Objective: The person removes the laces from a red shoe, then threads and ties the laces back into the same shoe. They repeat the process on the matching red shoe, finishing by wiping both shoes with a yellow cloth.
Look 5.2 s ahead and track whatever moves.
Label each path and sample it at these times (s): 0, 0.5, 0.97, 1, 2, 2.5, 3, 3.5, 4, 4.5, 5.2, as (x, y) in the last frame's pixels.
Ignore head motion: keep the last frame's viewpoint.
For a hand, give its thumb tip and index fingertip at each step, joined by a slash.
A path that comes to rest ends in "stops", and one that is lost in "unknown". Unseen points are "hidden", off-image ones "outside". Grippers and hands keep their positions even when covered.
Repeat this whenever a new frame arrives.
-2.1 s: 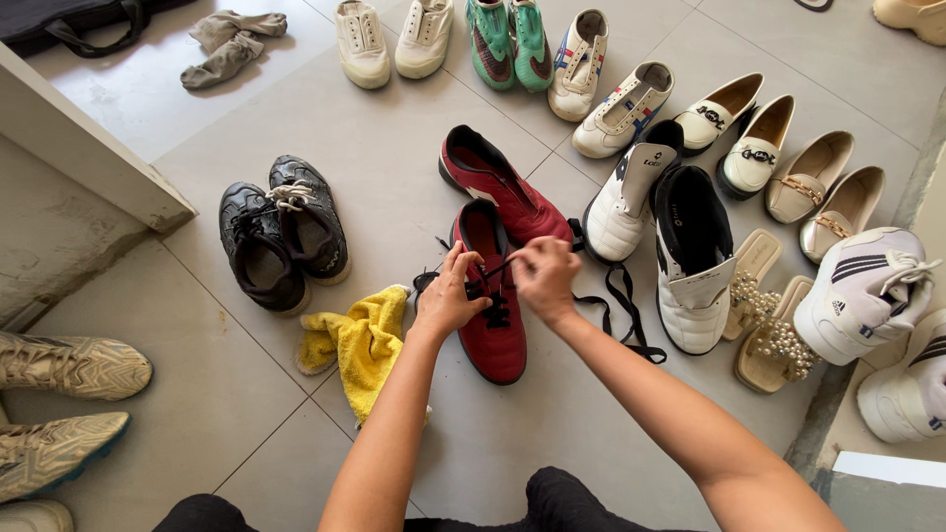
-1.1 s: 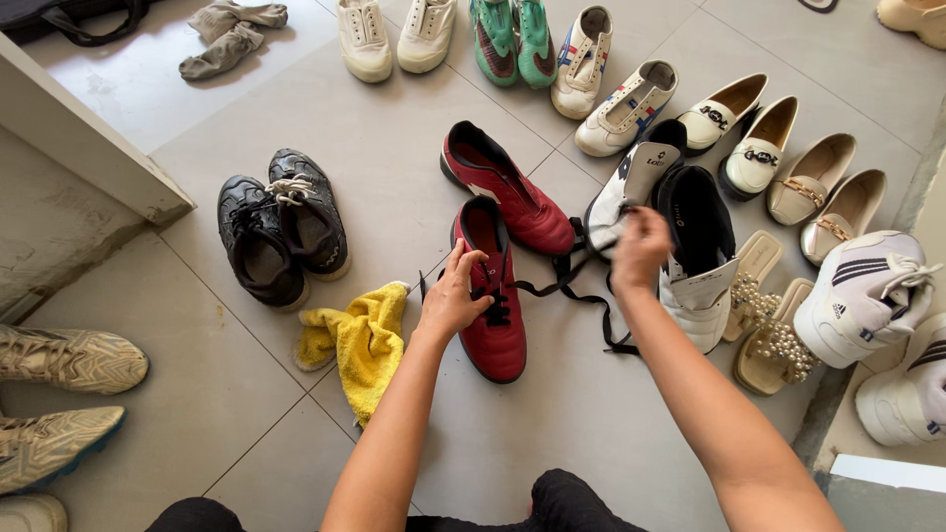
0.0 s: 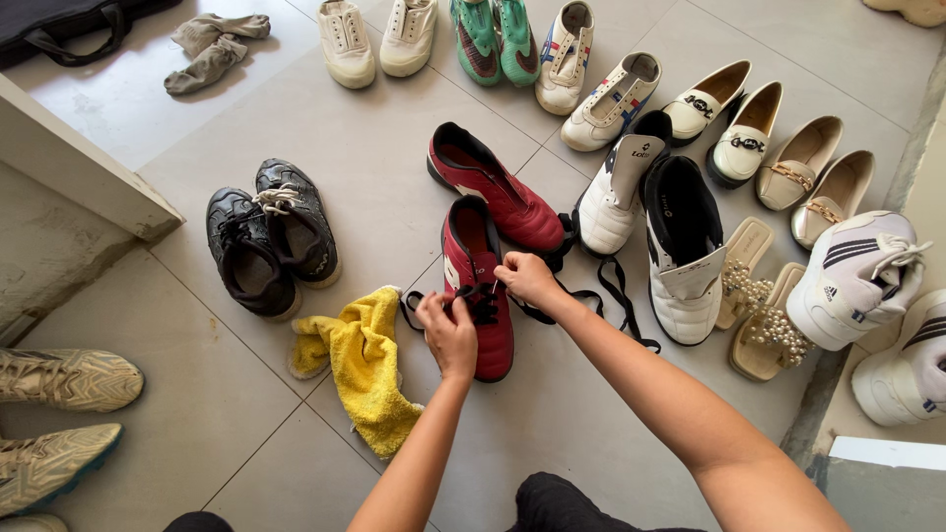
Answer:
black shoelace: (466, 299) (467, 296) (461, 300) (461, 300) (465, 287) (425, 289) (462, 297) (476, 307) (476, 307) (487, 283) (513, 269)
left hand: (462, 299)/(452, 295) (443, 291)/(446, 294) (497, 297)/(487, 277) (497, 296)/(487, 280) (442, 289)/(445, 286) (488, 291)/(481, 278) (455, 251)/(446, 242) (481, 274)/(473, 247) (478, 276)/(466, 248) (468, 269)/(454, 248) (479, 269)/(467, 248)
right hand: (496, 269)/(507, 280) (499, 271)/(508, 280) (497, 271)/(507, 280) (497, 271)/(507, 280) (499, 274)/(508, 281) (498, 272)/(508, 280) (453, 301)/(456, 293) (341, 526)/(341, 498) (426, 394)/(425, 383) (507, 286)/(503, 286) (548, 254)/(546, 251)

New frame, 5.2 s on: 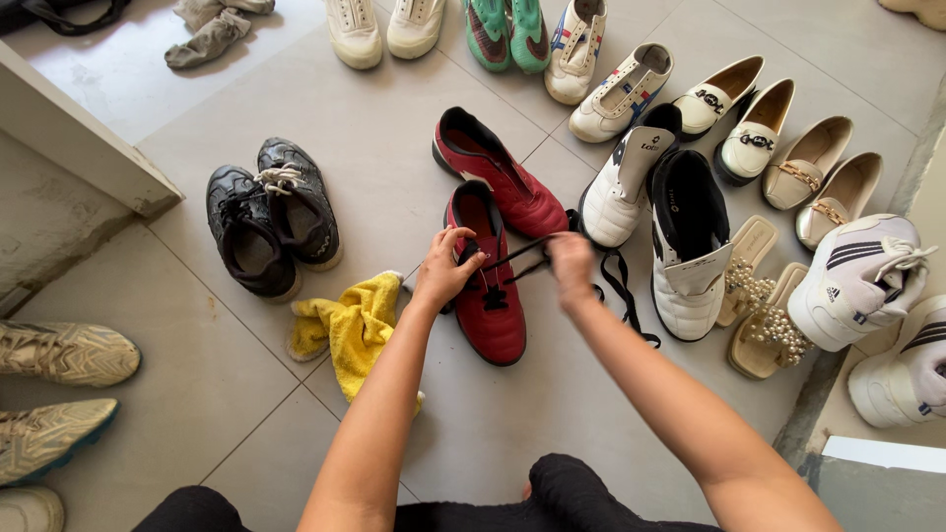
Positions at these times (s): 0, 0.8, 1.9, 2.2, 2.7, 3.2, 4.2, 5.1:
black shoelace: (517, 259) (529, 270) (472, 290) (475, 292) (472, 290) (451, 284) (442, 280) (485, 290)
left hand: (484, 258)/(471, 236) (487, 257)/(473, 235) (478, 295)/(475, 293) (511, 296)/(497, 282) (472, 286)/(463, 283) (431, 275)/(431, 280) (378, 272)/(377, 282) (484, 285)/(489, 259)
right hand: (552, 245)/(551, 242) (624, 218)/(624, 223) (517, 258)/(519, 259) (518, 258)/(517, 261) (513, 260)/(513, 260) (514, 260)/(516, 261) (511, 262)/(511, 260) (493, 301)/(497, 291)

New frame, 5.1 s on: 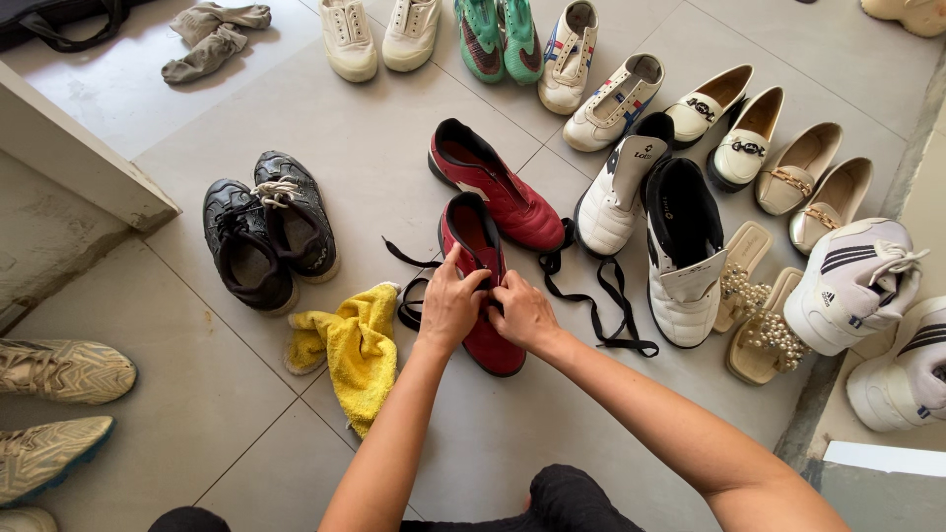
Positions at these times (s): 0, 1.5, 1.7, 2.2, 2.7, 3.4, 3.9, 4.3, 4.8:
black shoelace: (482, 299) (522, 284) (517, 294) (524, 274) (505, 299) (507, 297) (550, 279) (491, 303) (492, 307)
left hand: (481, 294)/(486, 268) (502, 321)/(484, 282) (502, 322)/(485, 282) (502, 322)/(484, 283) (502, 322)/(485, 281) (501, 321)/(486, 282) (503, 319)/(494, 280) (502, 309)/(495, 302) (512, 318)/(498, 301)
right hand: (490, 310)/(495, 299) (570, 260)/(567, 260) (555, 273)/(555, 259) (588, 242)/(589, 242) (502, 298)/(498, 292) (504, 296)/(497, 286) (585, 242)/(605, 228) (501, 281)/(517, 270) (514, 277)/(516, 277)

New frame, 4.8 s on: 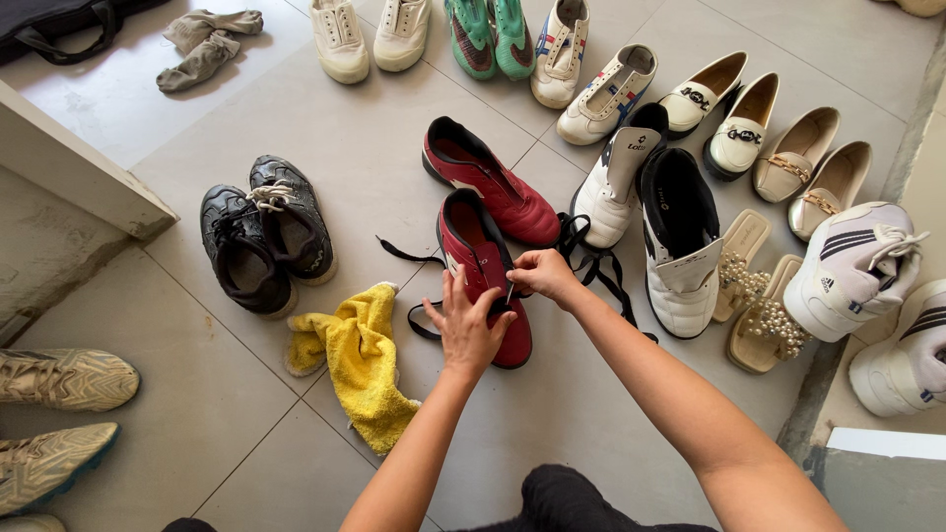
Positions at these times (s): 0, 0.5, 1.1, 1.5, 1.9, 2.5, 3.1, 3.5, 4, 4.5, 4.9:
black shoelace: (488, 304) (468, 303) (466, 295) (445, 296) (456, 291) (425, 292) (431, 294) (425, 294) (430, 287) (485, 304) (492, 302)
left hand: (507, 314)/(493, 298) (462, 306)/(452, 306) (448, 292)/(446, 298) (493, 300)/(489, 283) (449, 285)/(456, 282) (501, 298)/(501, 290) (388, 259)/(390, 258) (502, 298)/(494, 293) (430, 263)/(413, 261) (483, 285)/(484, 264) (483, 289)/(477, 275)
right hand: (509, 273)/(511, 274) (507, 275)/(509, 276) (510, 274)/(511, 274) (506, 274)/(509, 275) (507, 274)/(509, 276) (507, 274)/(509, 275) (507, 276)/(509, 277) (506, 275)/(508, 277) (500, 278)/(509, 270) (496, 312)/(496, 296) (506, 302)/(506, 300)

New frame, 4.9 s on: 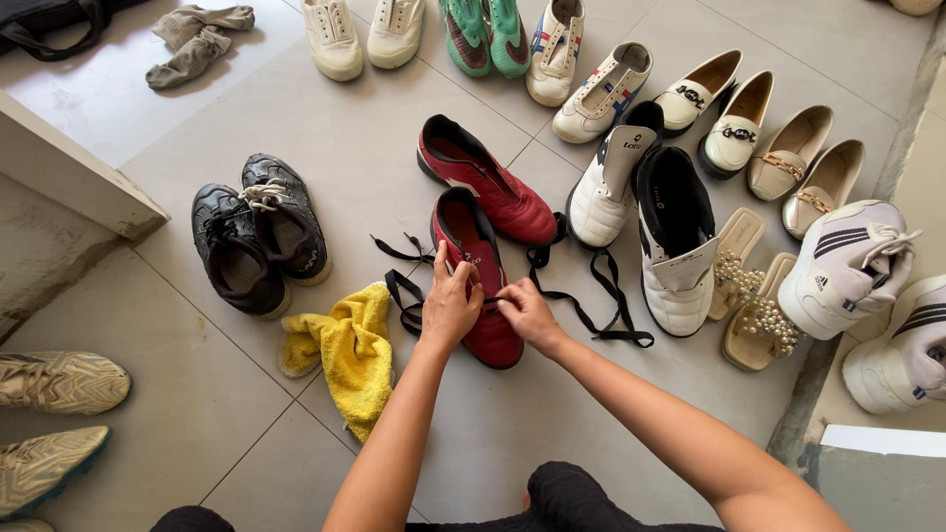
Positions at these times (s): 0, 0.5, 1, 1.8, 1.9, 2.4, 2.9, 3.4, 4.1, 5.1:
black shoelace: (488, 301) (524, 285) (497, 301) (525, 270) (518, 269) (509, 284) (532, 280) (558, 255) (534, 270) (543, 275)
left hand: (478, 289)/(473, 274) (473, 296)/(472, 274) (499, 330)/(480, 270) (498, 329)/(481, 270) (498, 329)/(481, 269) (499, 328)/(482, 268) (499, 329)/(482, 271) (496, 323)/(479, 268) (492, 316)/(480, 294) (490, 328)/(471, 293)
right hand: (502, 301)/(502, 299) (616, 242)/(615, 242) (502, 311)/(517, 289) (598, 198)/(605, 200) (531, 254)/(551, 229) (526, 273)/(532, 276) (528, 283)/(540, 259) (623, 201)/(630, 213) (562, 244)/(572, 247) (522, 293)/(526, 288)

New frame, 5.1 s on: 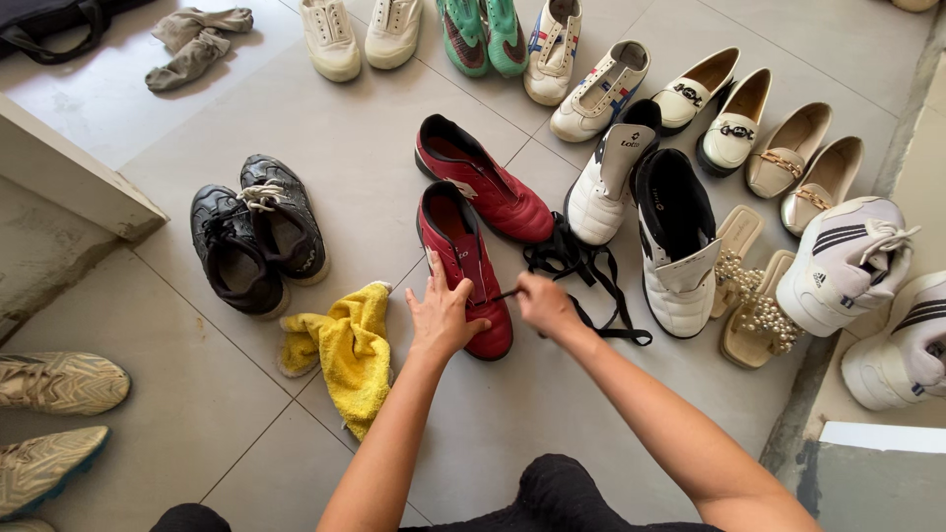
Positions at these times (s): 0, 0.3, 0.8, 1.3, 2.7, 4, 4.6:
red soccer shoe: (464, 272) (462, 272) (461, 273) (453, 273) (428, 264) stops
red soccer shoe: (485, 179) (485, 179) (476, 174) (469, 188) (481, 255) (496, 251) (522, 319)
black shoelace: (540, 273) (569, 277) stops
yellow cloth: (344, 350) (344, 350) (344, 350) (344, 350) (398, 355) (527, 297) (522, 262)
left hand: (487, 326)/(468, 292) (481, 325)/(465, 291) (484, 293)/(468, 275) (436, 270)/(422, 242) (386, 300)/(387, 313) (497, 255)/(503, 249) (508, 284)/(514, 275)
right hand: (520, 292)/(524, 287) (597, 248)/(611, 244) (512, 234)/(523, 200) (489, 216)/(501, 214) (425, 350)/(428, 306) (514, 315)/(533, 279) (521, 220)/(527, 199)

